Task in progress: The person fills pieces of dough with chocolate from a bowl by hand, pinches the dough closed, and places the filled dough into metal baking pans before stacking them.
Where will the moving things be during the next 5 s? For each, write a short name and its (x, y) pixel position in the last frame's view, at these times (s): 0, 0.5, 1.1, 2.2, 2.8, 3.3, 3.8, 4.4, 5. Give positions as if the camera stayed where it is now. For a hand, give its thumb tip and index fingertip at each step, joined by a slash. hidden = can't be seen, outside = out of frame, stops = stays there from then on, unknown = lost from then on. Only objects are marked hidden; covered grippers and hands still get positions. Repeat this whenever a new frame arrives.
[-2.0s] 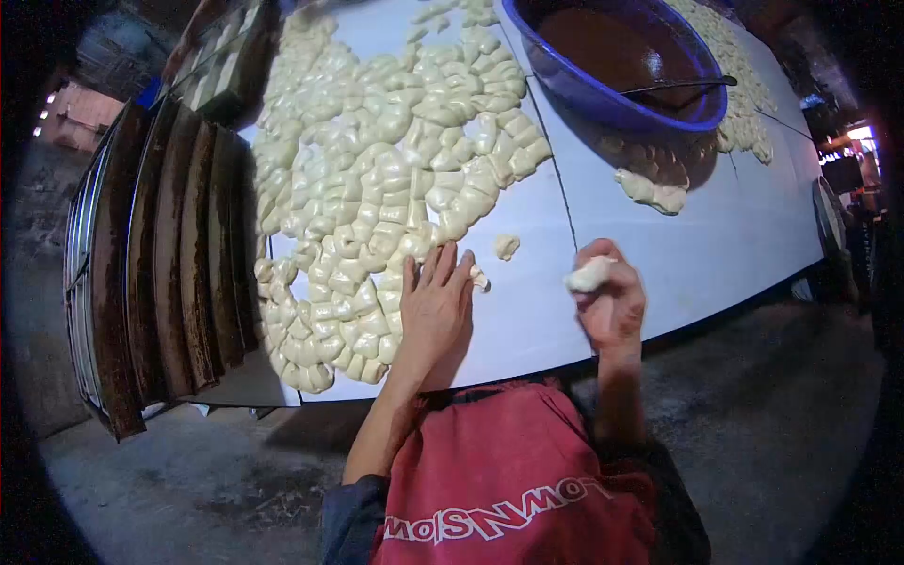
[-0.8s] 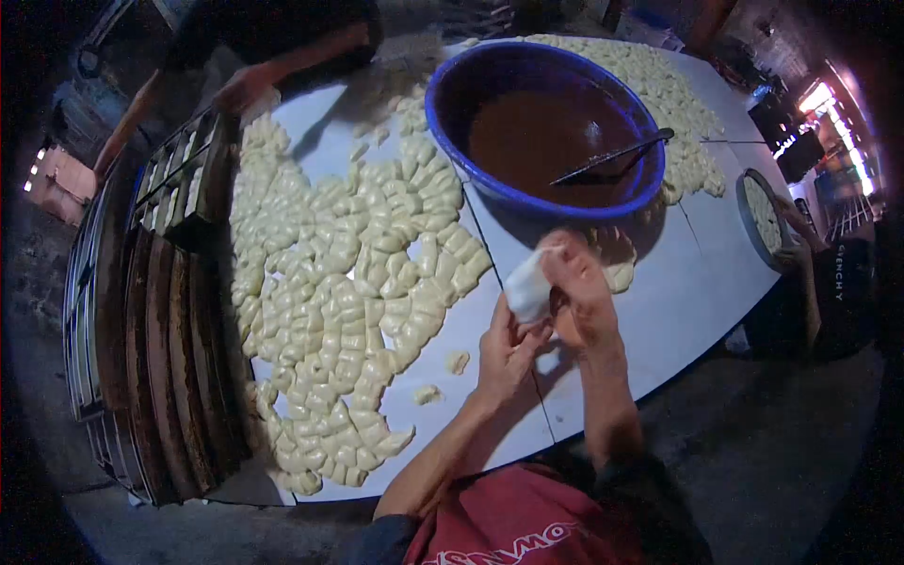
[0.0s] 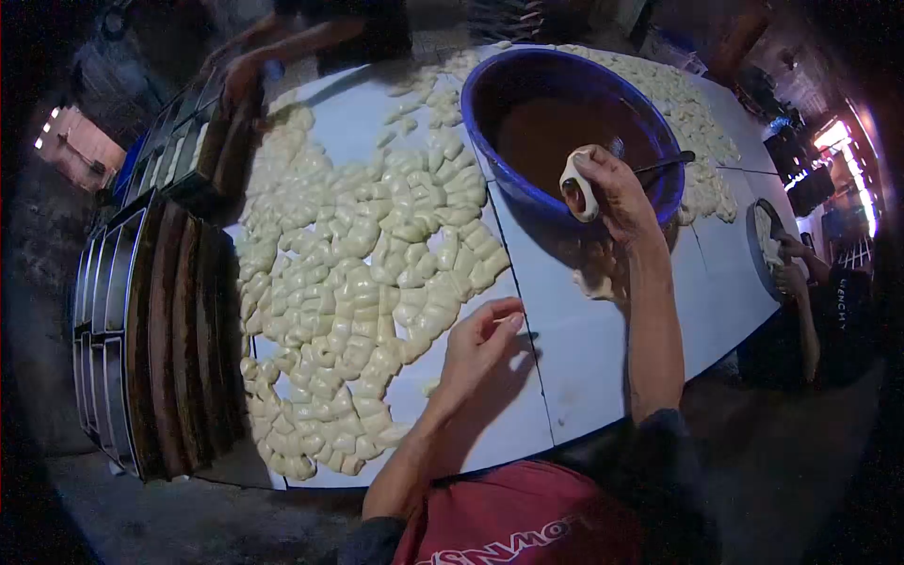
pale dough piece: (579, 184) (470, 328) (449, 360) hidden hidden hidden (454, 424) stops
pale dough piece: (397, 432) (397, 432) (397, 432) (397, 432) (400, 426) (415, 426) (467, 458) (438, 390) (508, 293)
left hand: (518, 317)/(519, 304) (443, 342)/(450, 333) (426, 358)/(435, 348) (324, 422)/(323, 405) (376, 438)/(378, 422) (394, 434)/(393, 417) (391, 435)/(393, 419) (419, 402)/(422, 389) (524, 340)/(470, 278)
right hand: (576, 161)/(569, 165) (463, 364)/(475, 321) (441, 387)/(439, 358) (403, 456)/(414, 434) (391, 438)/(400, 425) (395, 435)/(400, 419) (446, 461)/(457, 442) (436, 387)/(445, 367) (525, 263)/(523, 255)

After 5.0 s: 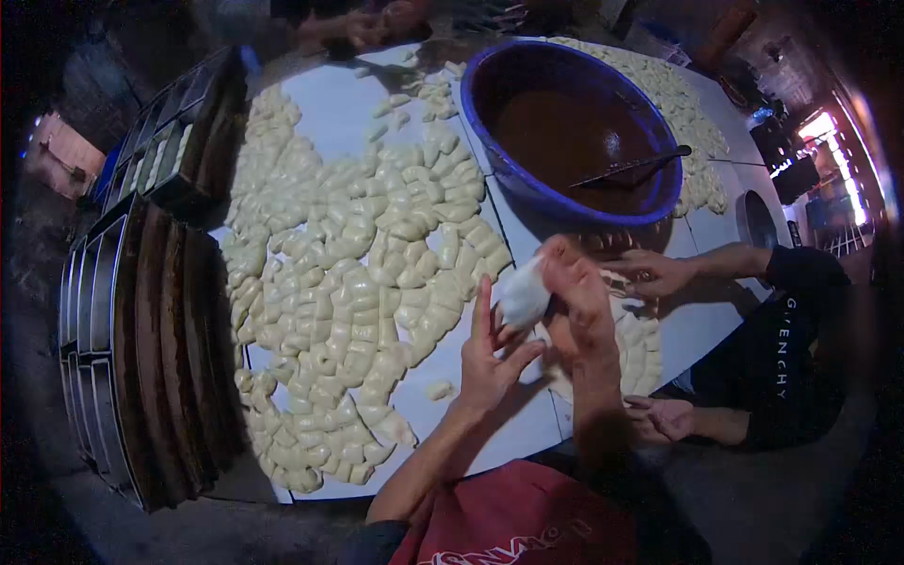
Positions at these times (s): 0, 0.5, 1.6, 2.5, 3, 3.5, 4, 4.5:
pale dough piece: (524, 294) (558, 192) (434, 348) (461, 398) (455, 413) (460, 425) stops
small lumpy dough piece: (468, 360) (468, 360) (468, 360) (468, 360) (468, 360) (468, 360) (458, 380) (453, 373)
left hand: (540, 340)/(480, 278) (462, 354)/(460, 336) (426, 367)/(426, 349) (449, 396)/(454, 386) (370, 427)/(365, 411) (392, 432)/(382, 414) (452, 398)/(444, 369) (436, 394)/(437, 379)
right hand: (548, 264)/(543, 256) (553, 202)/(558, 200) (443, 372)/(437, 354) (452, 393)/(461, 374) (455, 436)/(452, 408) (468, 377)/(464, 357) (444, 391)/(442, 378) (443, 389)/(441, 374)

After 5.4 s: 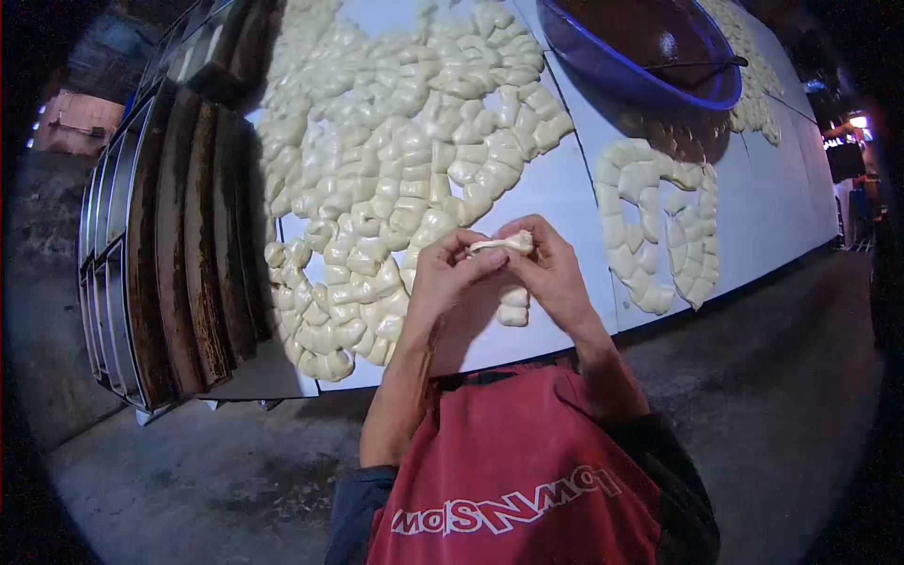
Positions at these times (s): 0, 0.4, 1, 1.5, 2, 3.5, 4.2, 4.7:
small lumpy dough piece: (514, 243) (587, 296) (621, 237) (622, 163) (619, 76) (524, 202) (539, 201) (538, 220)
left hand: (497, 252)/(494, 243) (512, 197)/(508, 188) (583, 207)/(572, 143) (653, 182)/(631, 150) (576, 181)/(570, 168) (515, 180)/(512, 176) (532, 203)/(538, 191) (538, 212)/(548, 200)
right hand: (503, 251)/(502, 232) (582, 306)/(572, 291) (630, 237)/(637, 220) (673, 125)/(667, 119) (621, 77)/(623, 76) (533, 196)/(524, 185) (537, 207)/(551, 181) (545, 208)/(557, 204)

